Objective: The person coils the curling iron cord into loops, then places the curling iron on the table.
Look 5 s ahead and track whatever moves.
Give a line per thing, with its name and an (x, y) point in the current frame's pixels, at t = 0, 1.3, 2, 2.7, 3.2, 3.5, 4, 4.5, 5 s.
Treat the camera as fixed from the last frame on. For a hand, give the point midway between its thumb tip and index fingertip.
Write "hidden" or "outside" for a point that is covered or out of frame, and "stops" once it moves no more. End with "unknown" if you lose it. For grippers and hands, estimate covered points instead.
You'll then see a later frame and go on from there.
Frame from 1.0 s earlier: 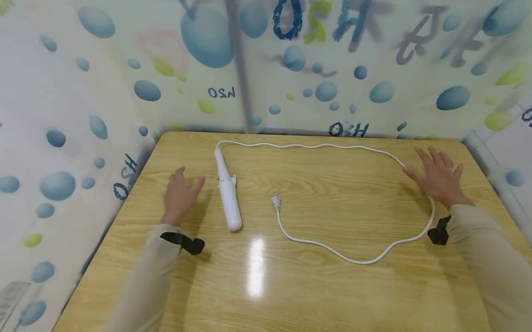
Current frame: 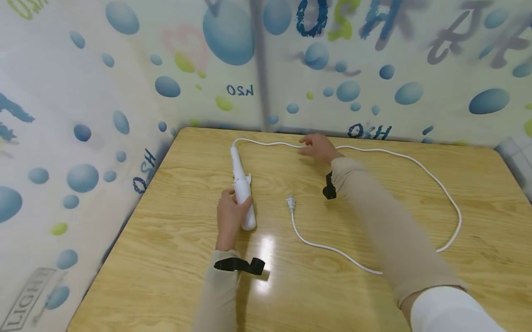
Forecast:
white curling iron with cord: (241, 186) (241, 180) (248, 154) (279, 140) (312, 134) (318, 148) (313, 183) (309, 187) (304, 168)
left hand: (239, 194) (234, 194) (238, 164) (265, 149) (295, 142) (295, 153) (288, 181) (285, 187) (281, 174)
right hand: (296, 146) (296, 147) (323, 137) (365, 147) (373, 182) (360, 189) (359, 168) (368, 146) (373, 156)

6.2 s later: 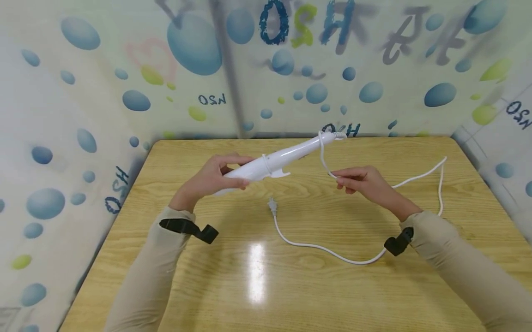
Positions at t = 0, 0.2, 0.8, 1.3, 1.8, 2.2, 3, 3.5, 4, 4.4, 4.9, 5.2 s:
white curling iron with cord: (273, 163) (273, 169) (274, 191) (277, 199) (275, 191) (270, 179) (261, 159) (269, 167) (280, 186) (280, 197) (280, 203) (279, 204)
left hand: (248, 172) (247, 177) (249, 195) (252, 203) (253, 197) (251, 187) (243, 169) (247, 178) (255, 193) (255, 201) (255, 207) (257, 208)
right hand: (331, 177) (326, 173) (321, 161) (320, 152) (326, 149) (321, 158) (325, 163) (327, 169) (326, 170) (323, 164) stops

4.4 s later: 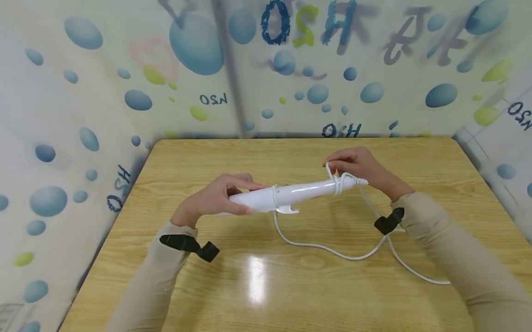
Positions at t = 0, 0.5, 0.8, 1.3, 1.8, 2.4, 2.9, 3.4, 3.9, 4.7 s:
white curling iron with cord: (281, 196) (281, 202) (280, 203) (276, 189) (268, 168) (265, 158) (275, 169) (279, 189) (277, 203) (276, 206)
left hand: (255, 200) (256, 206) (258, 207) (256, 195) (251, 178) (247, 169) (252, 180) (254, 195) (249, 207) (253, 209)

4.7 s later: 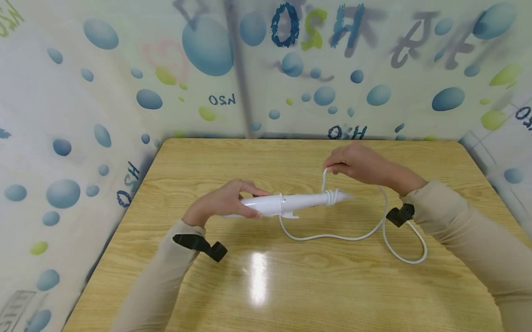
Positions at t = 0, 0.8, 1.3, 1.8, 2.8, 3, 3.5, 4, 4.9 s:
white curling iron with cord: (283, 204) (277, 179) (275, 162) (278, 156) (284, 186) (284, 197) (281, 208) (281, 211) (274, 172)
left hand: (260, 206) (260, 188) (257, 173) (258, 169) (259, 194) (256, 201) (254, 211) (257, 212) (257, 181)
right hand: (323, 171) (322, 164) (333, 163) (330, 171) unknown

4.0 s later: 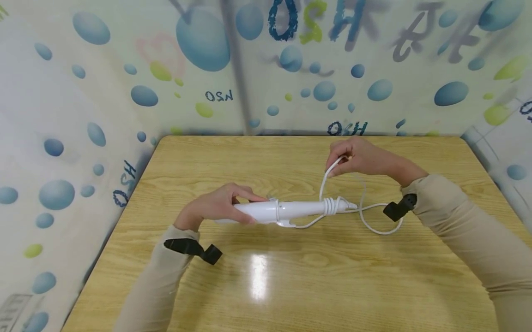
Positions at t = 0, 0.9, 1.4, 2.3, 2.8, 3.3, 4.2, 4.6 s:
white curling iron with cord: (280, 211) (272, 172) (271, 163) (284, 181) (286, 208) (285, 217) (276, 177) (278, 168)
left hand: (256, 212) (255, 180) (254, 173) (261, 190) (260, 211) (259, 219) (261, 186) (261, 178)
right hand: (324, 172) (321, 156) (321, 164) (327, 170) (322, 175) (323, 178) (320, 165) (322, 164)

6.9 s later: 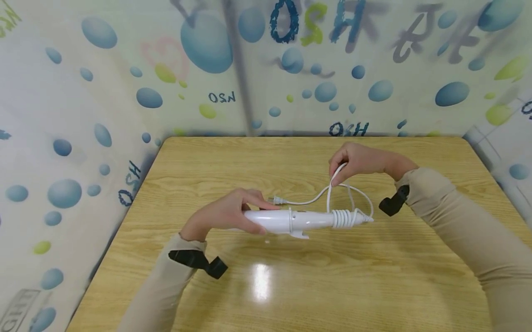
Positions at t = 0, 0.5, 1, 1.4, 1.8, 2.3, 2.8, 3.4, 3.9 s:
white curling iron with cord: (293, 221) (286, 198) (275, 172) (274, 161) (278, 162) (283, 173) (289, 192) (294, 214) (295, 221)
left hand: (267, 221) (266, 204) (258, 182) (256, 173) (257, 174) (259, 184) (262, 201) (265, 217) (269, 222)
right hand: (329, 182) (325, 176) (318, 167) (323, 162) (326, 173) stops

